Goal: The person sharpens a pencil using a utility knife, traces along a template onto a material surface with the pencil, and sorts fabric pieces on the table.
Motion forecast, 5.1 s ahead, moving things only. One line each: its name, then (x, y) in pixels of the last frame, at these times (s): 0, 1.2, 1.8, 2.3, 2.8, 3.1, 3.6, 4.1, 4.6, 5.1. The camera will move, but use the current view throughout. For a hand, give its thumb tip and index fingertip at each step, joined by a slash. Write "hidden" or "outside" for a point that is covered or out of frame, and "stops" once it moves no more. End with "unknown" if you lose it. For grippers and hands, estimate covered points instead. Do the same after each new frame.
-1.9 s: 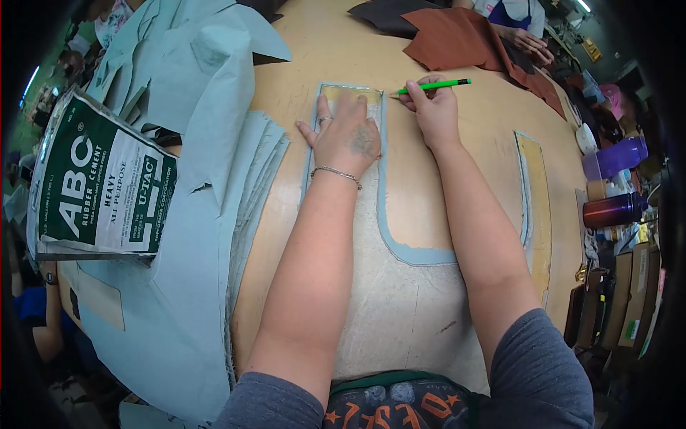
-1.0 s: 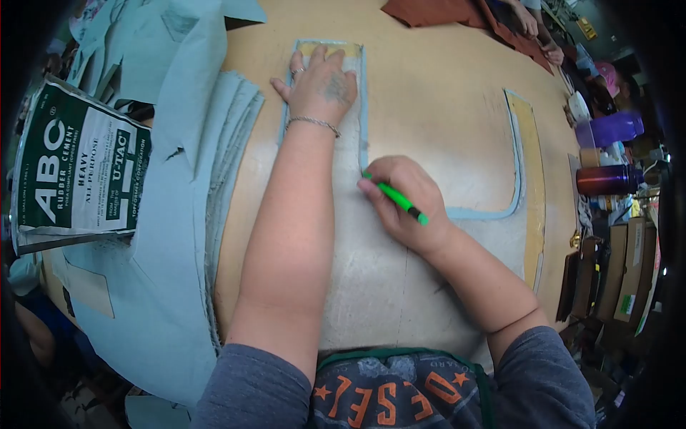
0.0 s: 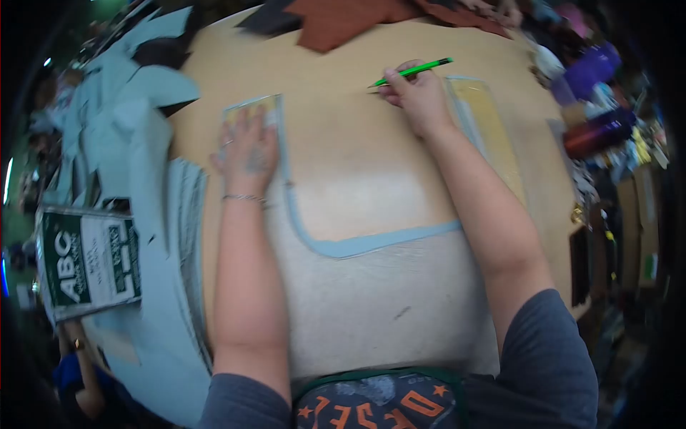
green pencil: (412, 72) (458, 222) (507, 183) (458, 53) (480, 56) (480, 59) (518, 77) (522, 105) (558, 339) (528, 104)
left hand: (269, 132)/(255, 112) (272, 128)/(250, 112) (516, 290)/(524, 261) (505, 289)/(513, 256) (492, 139)/(485, 116) (495, 141)/(482, 105) (496, 147)/(482, 106) (497, 173)/(491, 109) stops
right hand: (385, 68)/(394, 71) (430, 237)/(435, 231) (488, 205)/(491, 199) (449, 68)/(455, 64) (462, 53)/(466, 57) (463, 62)/(465, 62) (502, 75)/(505, 78) (510, 102)/(514, 105) (545, 330)/(549, 329) (515, 95)/(514, 99)

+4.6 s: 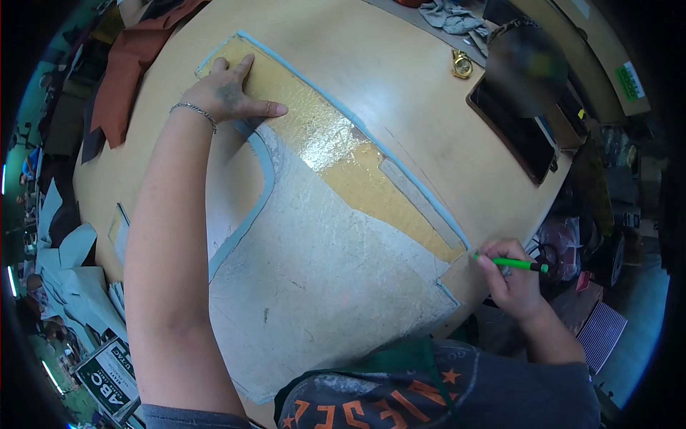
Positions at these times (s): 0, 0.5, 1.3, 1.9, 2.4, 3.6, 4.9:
green pencil: (511, 263) (282, 8) (528, 284) (435, 184) (463, 210) (454, 186) (448, 161)
U-shaped cardboard template: (300, 263) (300, 263) (300, 263) (294, 269) (296, 286) (320, 260) (326, 243)
light blue U-shaped fabric piece: (238, 236) (238, 236) (238, 236) (238, 236) (238, 236) (243, 255) outside
left hand: (281, 120)/(244, 58) (279, 123)/(245, 58) (272, 120)/(225, 76) (221, 372)/(213, 371) (227, 391)/(215, 383) (225, 370)/(222, 358) outside
right hand: (481, 257)/(488, 252) (255, 21)/(265, 21) (505, 278)/(509, 273) (435, 202)/(439, 192) (445, 240)/(458, 214) (449, 204)/(462, 194) (450, 180)/(463, 162)

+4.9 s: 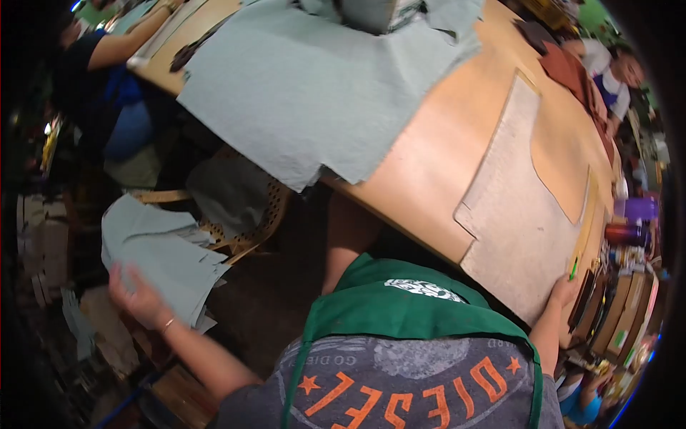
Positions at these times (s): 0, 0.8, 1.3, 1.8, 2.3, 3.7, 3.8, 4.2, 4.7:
green pencil: (573, 269) (570, 271) (574, 250) (440, 30) (485, 46) (577, 313) (577, 314) (582, 330) (586, 298)
U-shaped cardboard template: (525, 220) (517, 223) (599, 242) stops
light blue U-shaped fabric piece: hidden hidden hidden hidden (345, 150) (540, 213) (556, 221) (559, 243) (630, 112)
large light blue fabric sheet: (311, 91) (306, 57) (314, 33) (299, 64) (311, 45) (341, 75) stops
left hand: (129, 264)/(117, 263) (395, 109)/(373, 110) (436, 57)/(425, 56) (425, 163)/(428, 146) (256, 53)/(235, 47) (532, 166)/(523, 140) (541, 162)/(530, 136) (558, 165)/(548, 158) unknown
right hand: (568, 274)/(572, 277) (567, 273)/(569, 275) (566, 247)/(565, 253) (404, 51)/(423, 49) (433, 50)/(455, 58) (569, 304)/(573, 299) (569, 306)/(573, 301) (575, 324)/(579, 313) unknown

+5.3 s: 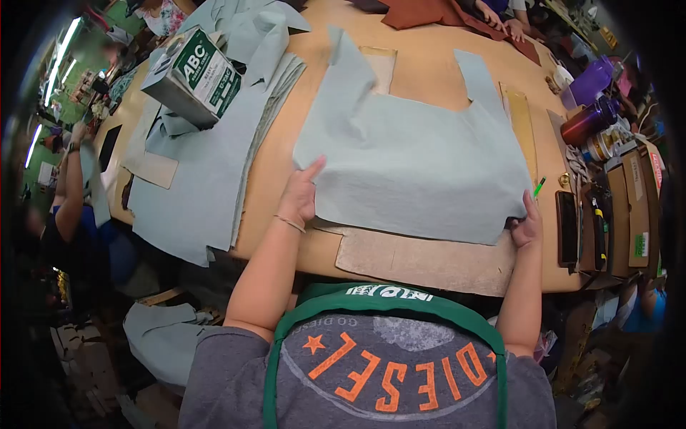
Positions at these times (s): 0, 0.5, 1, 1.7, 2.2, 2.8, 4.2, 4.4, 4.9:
green pencil: (537, 190) (522, 238) (480, 196) (465, 202) (502, 200) (564, 209) hidden (644, 293) (521, 190)
U-shaped cardboard template: (413, 257) (413, 257) (413, 257) (413, 257) (413, 257) (538, 179) (588, 163) (523, 178) (409, 175)
light blue U-shaped fabric piece: (413, 166) (409, 188) (407, 193) (406, 199) (421, 192) hidden (416, 119) stops
left hand: (321, 155)/(329, 156) (315, 228)/(295, 204) (312, 70)/(304, 83) (313, 43)/(307, 40) (385, 191)/(370, 151) unknown
right hand: (522, 191)/(518, 184) (502, 246)/(516, 231) (478, 204)/(488, 205) (469, 210)/(477, 209) (499, 207)/(507, 204) (549, 213)/(551, 200) (646, 305)/(646, 293) (635, 289)/(637, 274) (509, 192)/(518, 196)

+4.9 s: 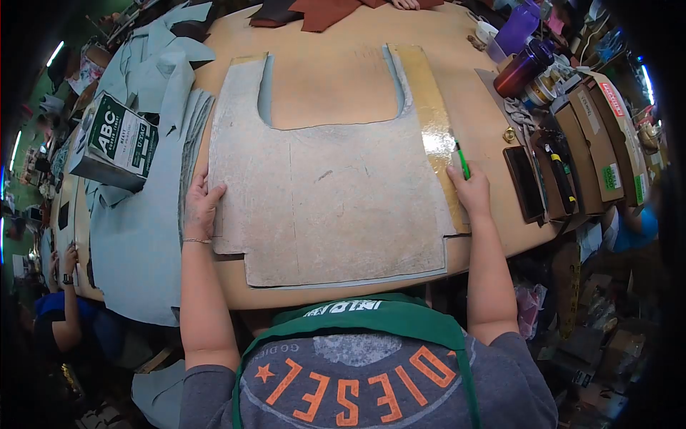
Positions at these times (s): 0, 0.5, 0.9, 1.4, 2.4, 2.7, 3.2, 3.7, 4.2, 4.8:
green pencil: (463, 162) (455, 160) (456, 163) (462, 163) (473, 186) (473, 178) (471, 184) stops
U-shaped cardboard template: (338, 182) (344, 190) (346, 196) (328, 190) (345, 185) (347, 184) (343, 185) (333, 183) (331, 178) (331, 177)
left hand: (224, 186)/(214, 164) (249, 198)/(224, 169) (245, 205)/(221, 171) (245, 207)/(215, 181) (232, 215)/(220, 208) (235, 206)/(220, 199) (242, 213)/(227, 190) (239, 213)/(219, 186) (239, 209)/(226, 192) (238, 212)/(223, 194)
right hand: (449, 168)/(461, 168) (445, 174)/(460, 163) (446, 178)/(459, 161) (448, 177)/(462, 160) (465, 196)/(471, 195) (462, 193)/(466, 193) (460, 201)/(468, 194) (466, 196)/(470, 192) stops

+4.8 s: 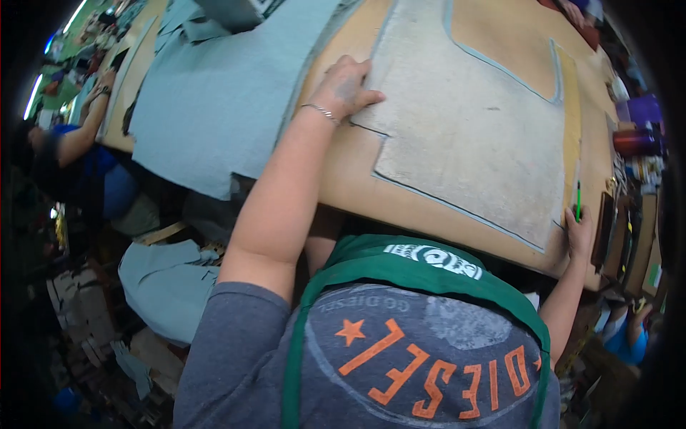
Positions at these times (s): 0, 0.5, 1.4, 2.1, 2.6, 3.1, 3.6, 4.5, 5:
green pencil: (579, 204) (575, 204) (591, 209) (433, 129) (402, 146) (434, 170) (429, 193) (575, 267) (562, 263)
left hand: (378, 98)/(366, 71) (378, 98)/(371, 61) (381, 103)/(371, 60) (382, 173)/(369, 104) (382, 172)/(363, 111) (371, 181)/(360, 112) (436, 162)/(432, 107) (460, 181)/(476, 132) (536, 237)/(548, 228)
right hand: (568, 209)/(573, 211) (564, 210)/(571, 214) (578, 207)/(581, 207) (406, 127)/(413, 132) (376, 151)/(390, 147) (407, 165)/(413, 171) (399, 188)/(409, 189) (573, 251)/(572, 254) (558, 244)/(561, 248)

